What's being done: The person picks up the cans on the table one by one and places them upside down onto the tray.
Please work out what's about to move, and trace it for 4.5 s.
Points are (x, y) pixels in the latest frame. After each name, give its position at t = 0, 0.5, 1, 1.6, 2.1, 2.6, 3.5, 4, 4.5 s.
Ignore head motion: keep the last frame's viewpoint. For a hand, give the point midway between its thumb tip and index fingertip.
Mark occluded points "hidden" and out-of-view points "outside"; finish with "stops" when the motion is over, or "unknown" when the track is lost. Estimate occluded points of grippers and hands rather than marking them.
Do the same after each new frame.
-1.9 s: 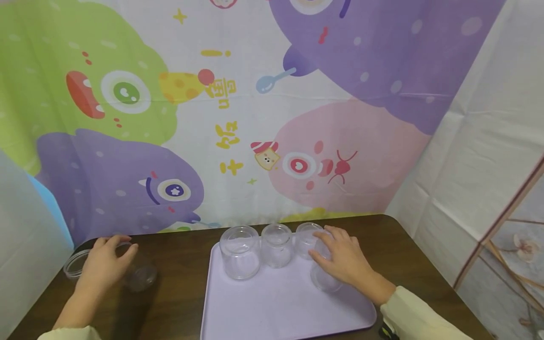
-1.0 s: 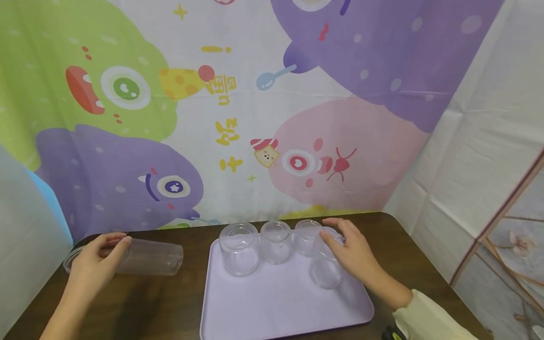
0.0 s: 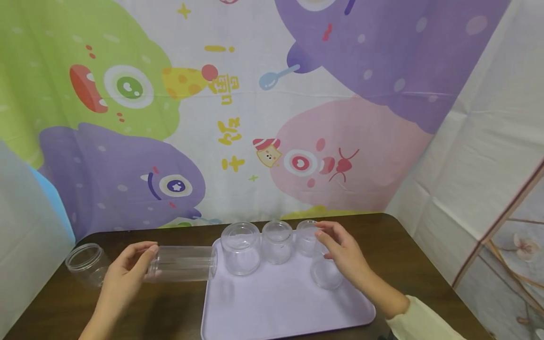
tall slim clear plastic can: (180, 263) (197, 262) (209, 262) (224, 261) (237, 260) (246, 261) (261, 262) (264, 262) (269, 261)
left hand: (161, 241) (176, 241) (186, 241) (198, 242) (210, 243) (218, 244) (233, 246) (236, 247) (230, 247)
right hand: (310, 226) (305, 229) (300, 232) (289, 234) (285, 235) (281, 235) (278, 236) (279, 235) (282, 233)

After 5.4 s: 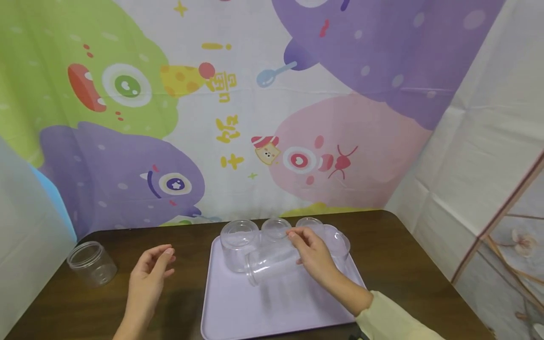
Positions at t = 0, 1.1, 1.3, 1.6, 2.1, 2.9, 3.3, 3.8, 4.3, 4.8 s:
tall slim clear plastic can: (275, 262) (281, 263) (282, 263) (282, 262) (286, 264) (286, 269) (288, 267) (287, 265) stops
left hand: (172, 243) (114, 241) (107, 241) (104, 242) (97, 241) (96, 241) (95, 240) (97, 239) stops
right hand: (285, 230) (286, 232) (285, 233) (283, 238) (280, 245) (280, 248) (279, 248) stops

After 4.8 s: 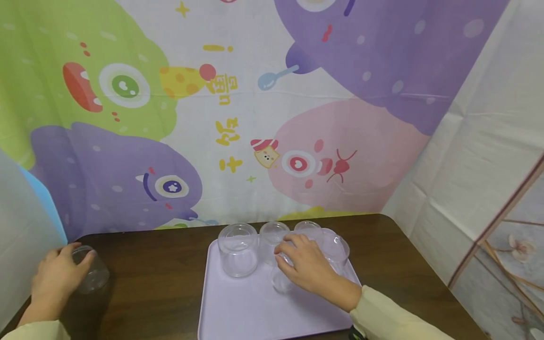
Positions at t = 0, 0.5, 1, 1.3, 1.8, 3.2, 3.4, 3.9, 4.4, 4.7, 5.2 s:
shorter clear plastic can: (87, 269) (87, 270) (89, 270) (89, 269) (89, 269) (121, 261) (127, 261) (144, 266) (162, 265) (173, 262) (192, 261)
left hand: (93, 242) (96, 242) (98, 240) (99, 240) (97, 241) (113, 237) (116, 239) (130, 244) (148, 243) (159, 240) (176, 240)
right hand: (275, 252) (273, 251) (272, 250) (271, 252) (267, 251) (268, 242) (274, 238) (280, 236) (275, 237) (271, 238) (261, 239)

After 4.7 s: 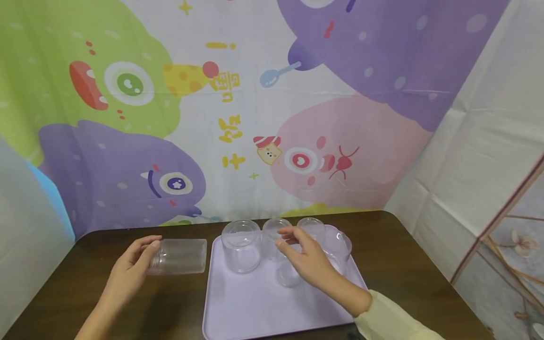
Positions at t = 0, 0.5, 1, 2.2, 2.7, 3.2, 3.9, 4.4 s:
shorter clear plastic can: (178, 257) (196, 256) (213, 256) (234, 254) (239, 252) (239, 254) (242, 261) (242, 265)
left hand: (164, 236) (181, 235) (196, 238) (213, 237) (217, 238) (218, 241) (196, 242) (186, 247)
right hand: (274, 234) (264, 235) (257, 235) (251, 230) (254, 227) (253, 228) (250, 234) (246, 240)

